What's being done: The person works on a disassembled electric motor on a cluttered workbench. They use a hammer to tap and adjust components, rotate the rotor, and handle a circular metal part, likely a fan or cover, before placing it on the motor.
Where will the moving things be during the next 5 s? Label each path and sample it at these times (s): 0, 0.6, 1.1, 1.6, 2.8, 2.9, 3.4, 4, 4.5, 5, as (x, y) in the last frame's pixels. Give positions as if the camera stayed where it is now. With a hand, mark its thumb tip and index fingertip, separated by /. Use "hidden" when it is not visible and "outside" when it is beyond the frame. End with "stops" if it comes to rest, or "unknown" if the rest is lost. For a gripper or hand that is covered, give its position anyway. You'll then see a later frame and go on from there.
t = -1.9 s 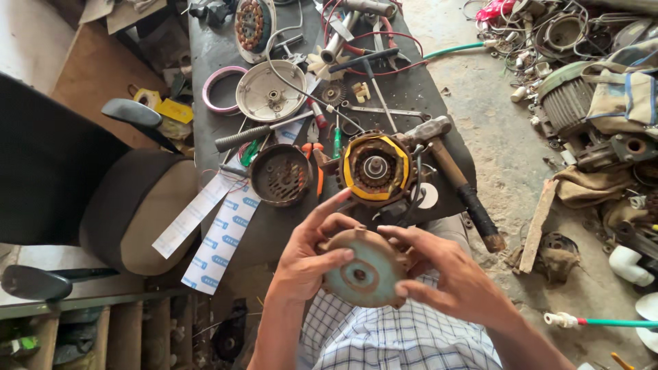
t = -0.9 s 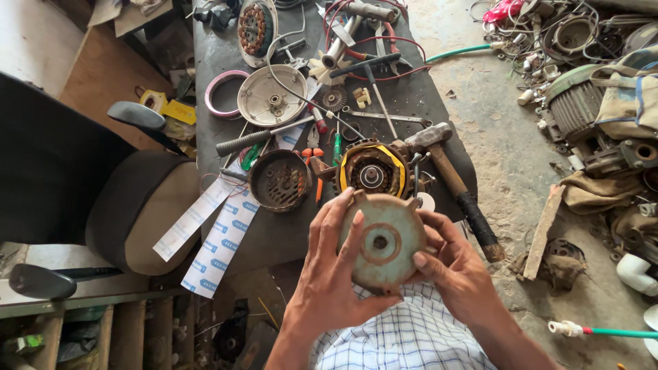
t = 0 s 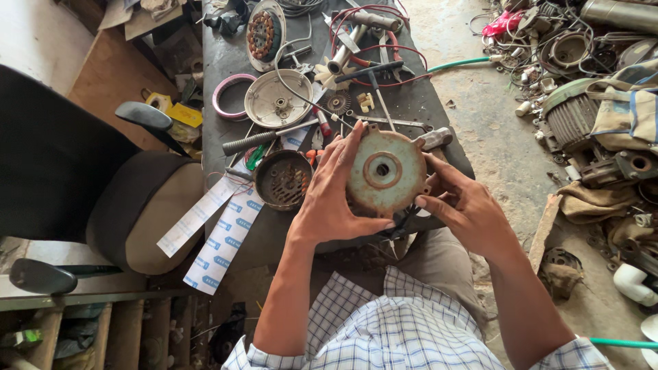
left hand: (391, 223)/(356, 124) (387, 220)/(353, 121) (385, 223)/(353, 124) (384, 231)/(359, 134) (391, 222)/(342, 140) (391, 221)/(341, 141) (397, 220)/(332, 143) (396, 225)/(341, 134) (395, 226)/(342, 129) (390, 226)/(344, 125)
right hand: (417, 203)/(427, 158) (413, 200)/(421, 158) (418, 205)/(419, 160) (412, 215)/(417, 166) (413, 210)/(433, 165) (412, 211)/(431, 167) (414, 206)/(427, 172) (414, 211)/(427, 195) (417, 215)/(433, 202) (414, 220)/(430, 206)

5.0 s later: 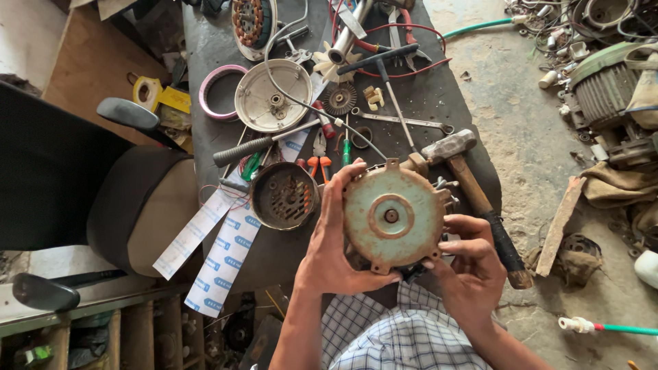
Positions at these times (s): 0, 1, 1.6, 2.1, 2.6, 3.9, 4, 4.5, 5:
left hand: (398, 278)/(341, 168) (400, 279)/(313, 194) (348, 244)/(305, 184) (351, 194)/(323, 155) (350, 199)/(316, 164) (370, 202)/(329, 152) (370, 203)/(330, 153) (427, 260)/(354, 171) (421, 261)/(357, 172)
right hand: (426, 259)/(445, 248) (434, 202)/(443, 168) (380, 282)/(370, 171) (383, 277)/(369, 171) (392, 280)/(368, 176) (425, 170)/(402, 156) (419, 167)/(399, 159) (408, 169)/(394, 155) (407, 167)/(399, 126)

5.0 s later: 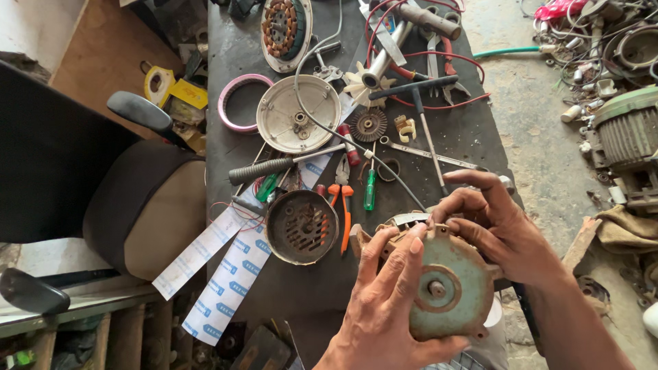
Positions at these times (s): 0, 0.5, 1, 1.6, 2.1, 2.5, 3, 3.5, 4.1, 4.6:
round rusty blue-green motor end cover: (437, 286) (437, 286) (437, 287) (438, 289) (438, 291) (439, 292) (437, 291) (440, 286) (451, 286) (456, 283)
left hand: (467, 344)/(411, 246) (469, 345)/(406, 244) (471, 346)/(414, 243) (418, 283)/(421, 246) (422, 281)/(420, 250) (420, 282)/(420, 251) (418, 285)/(420, 246) (477, 352)/(421, 234) (488, 349)/(440, 223) (490, 349)/(440, 222)
right hand: (452, 223)/(447, 177) (450, 234)/(446, 180) (452, 232)/(464, 172) (452, 236)/(466, 177) (452, 244)/(464, 178) (455, 241)/(485, 171) (450, 243)/(464, 169) (447, 234)/(459, 164) (449, 226)/(464, 157) (454, 225)/(461, 159)

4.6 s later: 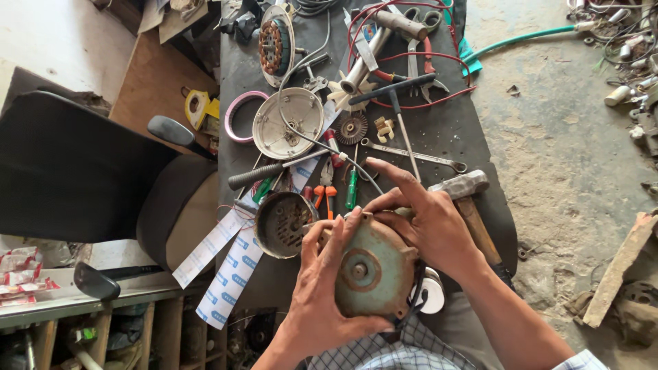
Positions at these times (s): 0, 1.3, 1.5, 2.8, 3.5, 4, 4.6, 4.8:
round rusty blue-green motor end cover: (363, 269) (370, 283) (366, 288) (365, 281) (365, 279) (344, 272) (357, 274) (356, 273)
left hand: (395, 330)/(341, 214) (382, 329)/(337, 217) (380, 335)/(322, 231) (343, 282)/(327, 236) (358, 306)/(329, 231) (362, 316)/(322, 217) (364, 335)/(318, 222) (373, 344)/(327, 229)
right hand: (374, 218)/(371, 158) (387, 229)/(374, 186) (390, 225)/(382, 187) (402, 236)/(389, 205) (401, 235)/(396, 200) (404, 192)/(404, 176) (390, 306)/(403, 294) (386, 300)/(399, 294)

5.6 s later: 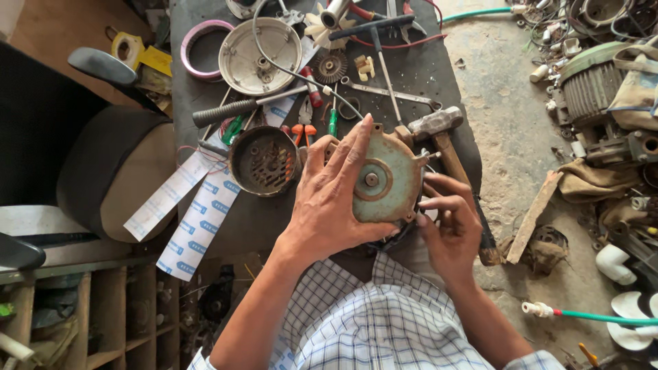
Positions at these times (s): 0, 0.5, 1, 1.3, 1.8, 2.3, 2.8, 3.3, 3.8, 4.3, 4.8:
hammer with black-taped wooden handle: (464, 183) (461, 180) (508, 207) (522, 251) (491, 232) (456, 222) (462, 221) (473, 211) (425, 255) (466, 217) (495, 203)
left hand: (390, 235)/(364, 120) (382, 207)/(327, 124) (352, 186)/(289, 138) (350, 185)/(290, 137) (342, 182)/(291, 139) (313, 177)/(294, 139) (331, 181)/(289, 139) (334, 178)/(292, 139) (318, 176)/(295, 141) (334, 179)/(294, 140) (337, 178)/(297, 139)
right hand: (418, 208)/(424, 200) (452, 199)/(468, 162) (502, 226)/(515, 192) (517, 289)/(518, 224) (499, 271)/(489, 203) (475, 270)/(458, 206) (489, 278)/(476, 218) (491, 252)/(482, 196) (454, 286)/(440, 234) (473, 244)/(467, 187) (486, 238)/(480, 190)

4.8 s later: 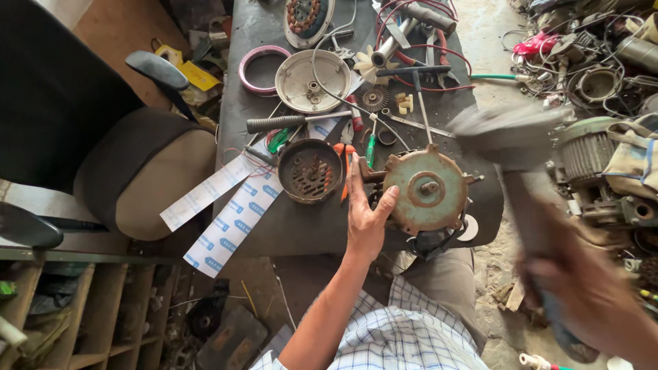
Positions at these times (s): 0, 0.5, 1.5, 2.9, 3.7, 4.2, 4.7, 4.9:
hammer with black-taped wooden handle: (537, 226) (507, 264) (498, 249) (482, 291) (561, 282) (560, 243) (492, 208) (490, 207)
left hand: (396, 189)/(355, 154) (371, 176)/(358, 152) (386, 182)/(355, 155) (393, 181)/(357, 149) (392, 186)/(358, 154) stops
right hand: (529, 257)/(521, 216) (518, 295)/(504, 236) (517, 283)/(502, 228) (501, 317)/(493, 271) (568, 319)/(553, 269) (557, 261)/(547, 225) (481, 218)/(494, 186) (480, 219)/(492, 186)

